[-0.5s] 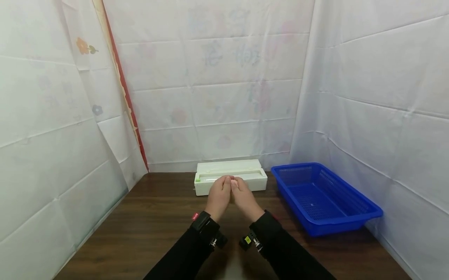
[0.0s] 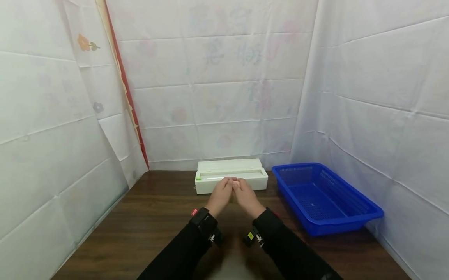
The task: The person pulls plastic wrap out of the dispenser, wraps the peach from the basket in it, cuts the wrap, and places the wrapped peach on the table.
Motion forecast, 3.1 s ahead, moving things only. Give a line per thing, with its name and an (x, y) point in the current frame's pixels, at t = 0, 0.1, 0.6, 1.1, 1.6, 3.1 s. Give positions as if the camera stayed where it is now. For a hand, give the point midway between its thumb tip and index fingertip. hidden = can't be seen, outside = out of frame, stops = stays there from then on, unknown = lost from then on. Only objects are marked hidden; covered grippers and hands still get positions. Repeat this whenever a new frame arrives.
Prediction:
plastic-wrapped peach: (234, 189) (236, 189) (234, 200) (233, 206) stops
left hand: (229, 180) (229, 182) (227, 194) (226, 200) stops
right hand: (228, 184) (230, 186) (230, 196) (229, 198) stops

